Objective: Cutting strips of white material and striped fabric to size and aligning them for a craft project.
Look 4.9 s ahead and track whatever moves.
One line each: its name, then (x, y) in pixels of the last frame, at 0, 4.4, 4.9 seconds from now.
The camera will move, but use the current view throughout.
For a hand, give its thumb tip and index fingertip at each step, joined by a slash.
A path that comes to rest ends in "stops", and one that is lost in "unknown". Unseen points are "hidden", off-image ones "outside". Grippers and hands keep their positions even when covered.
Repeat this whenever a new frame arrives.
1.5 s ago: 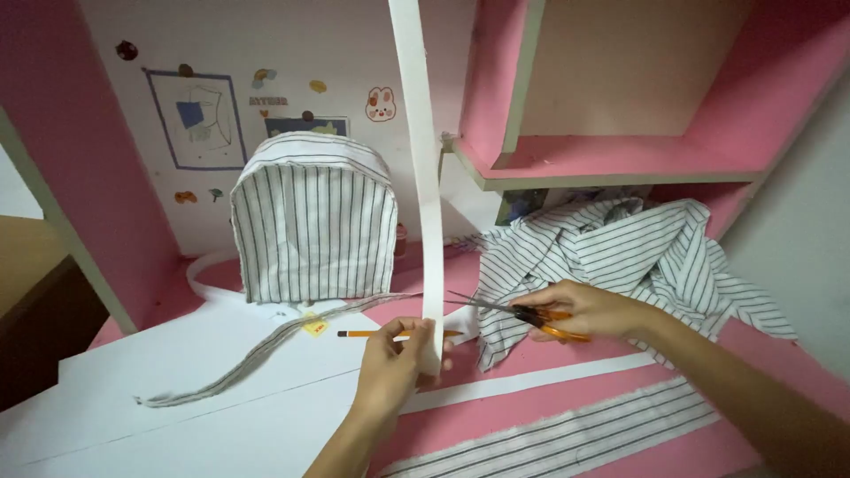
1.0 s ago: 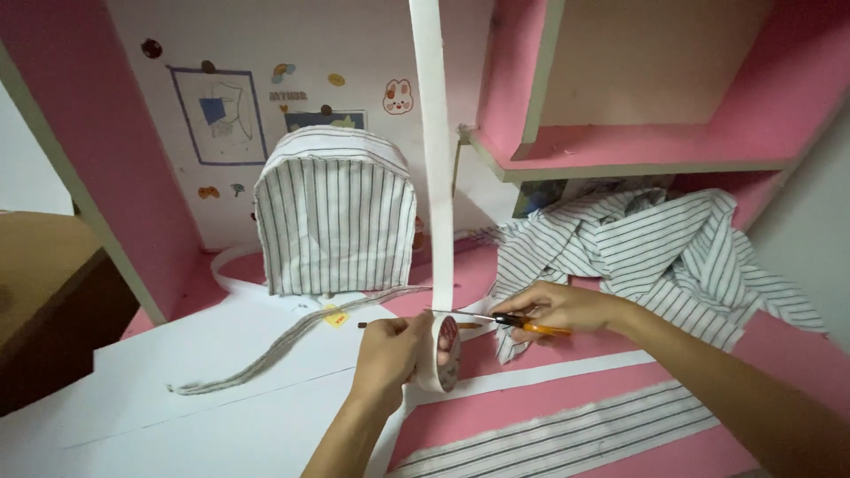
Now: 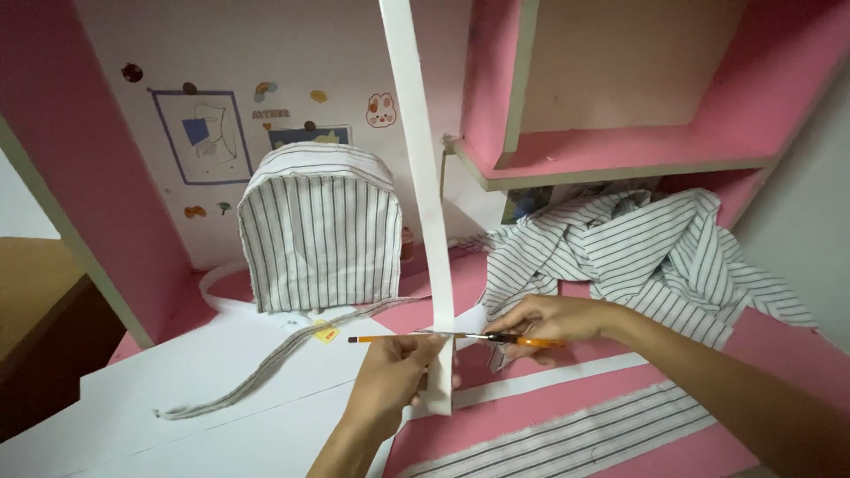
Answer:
white tape roll: (440, 378) hidden (568, 299)
long white tape strip: (424, 170) (489, 101) (489, 101)
left hand: (442, 335)/(454, 348) outside (466, 246)/(457, 241)
right hand: (507, 356)/(476, 342) (587, 263)/(594, 268) (579, 324)/(591, 333)

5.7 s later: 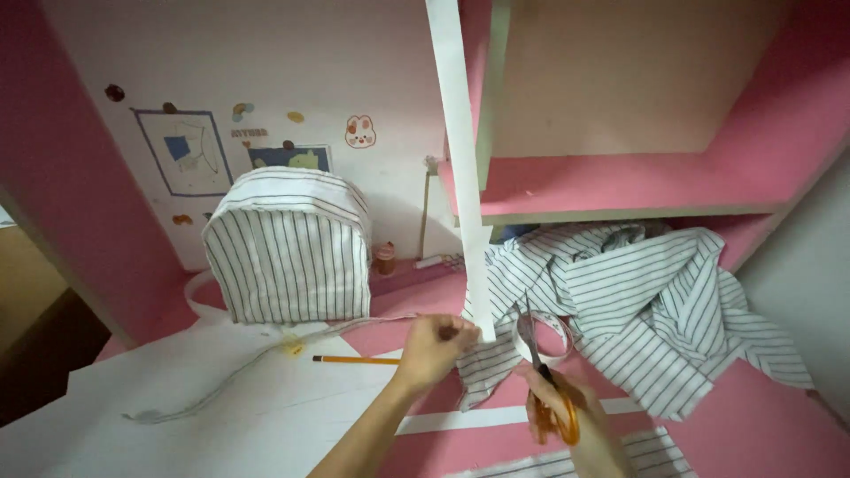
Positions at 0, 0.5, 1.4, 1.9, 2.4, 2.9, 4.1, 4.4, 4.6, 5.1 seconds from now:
orange-handled scissors: (545, 374) outside outside outside outside outside outside outside outside outside
long white tape strip: (465, 173) (492, 264) (501, 353) (490, 357) (483, 352) (478, 345) (471, 355) (478, 375) (475, 362) (471, 338)
left hand: (477, 330)/(476, 341) (507, 421)/(509, 428) outside outside outside outside outside outside outside outside
right hand: (525, 374)/(526, 394) outside outside outside outside outside outside outside outside outside

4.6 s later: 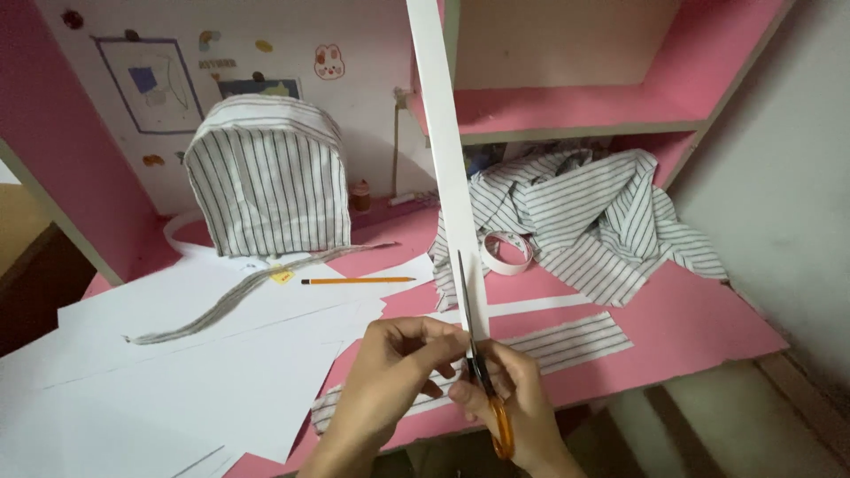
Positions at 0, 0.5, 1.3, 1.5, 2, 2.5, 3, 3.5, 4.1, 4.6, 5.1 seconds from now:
orange-handled scissors: (478, 364) (476, 358) (472, 355) (478, 366) (503, 392) (500, 375) (474, 313) (469, 304) stops
long white tape strip: (449, 170) (449, 159) (443, 164) (445, 163) (447, 176) (449, 185) (450, 165) (449, 155) (446, 148) (442, 140) (441, 125)
right hand: (449, 381)/(446, 355) (446, 372)/(445, 356) (446, 375)/(445, 361) (460, 386)/(452, 377) (486, 429)/(489, 319) (474, 393)/(474, 342) (441, 327)/(444, 323) (434, 313)/(439, 317) (434, 314)/(438, 319) (437, 310)/(440, 315) (447, 306)/(441, 312)

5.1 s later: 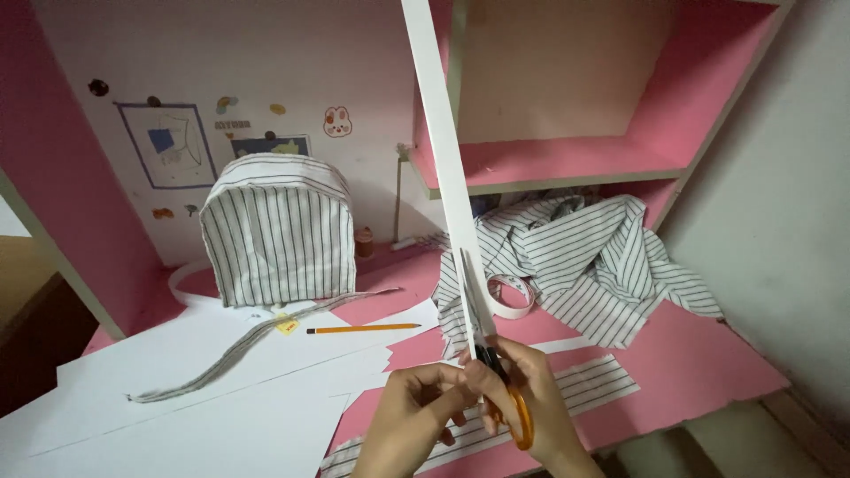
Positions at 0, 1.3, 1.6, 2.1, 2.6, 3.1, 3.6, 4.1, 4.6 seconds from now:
orange-handled scissors: (487, 356) (474, 302) (471, 301) (467, 304) (473, 304) (470, 312) (455, 256) stops
right hand: (465, 361)/(457, 365) (444, 305)/(448, 320) (439, 307)/(453, 329) (434, 314)/(447, 329) (449, 309)/(457, 335) (444, 316)/(443, 328) (423, 259)/(441, 287) (421, 256)/(424, 271) (416, 261)/(422, 276)

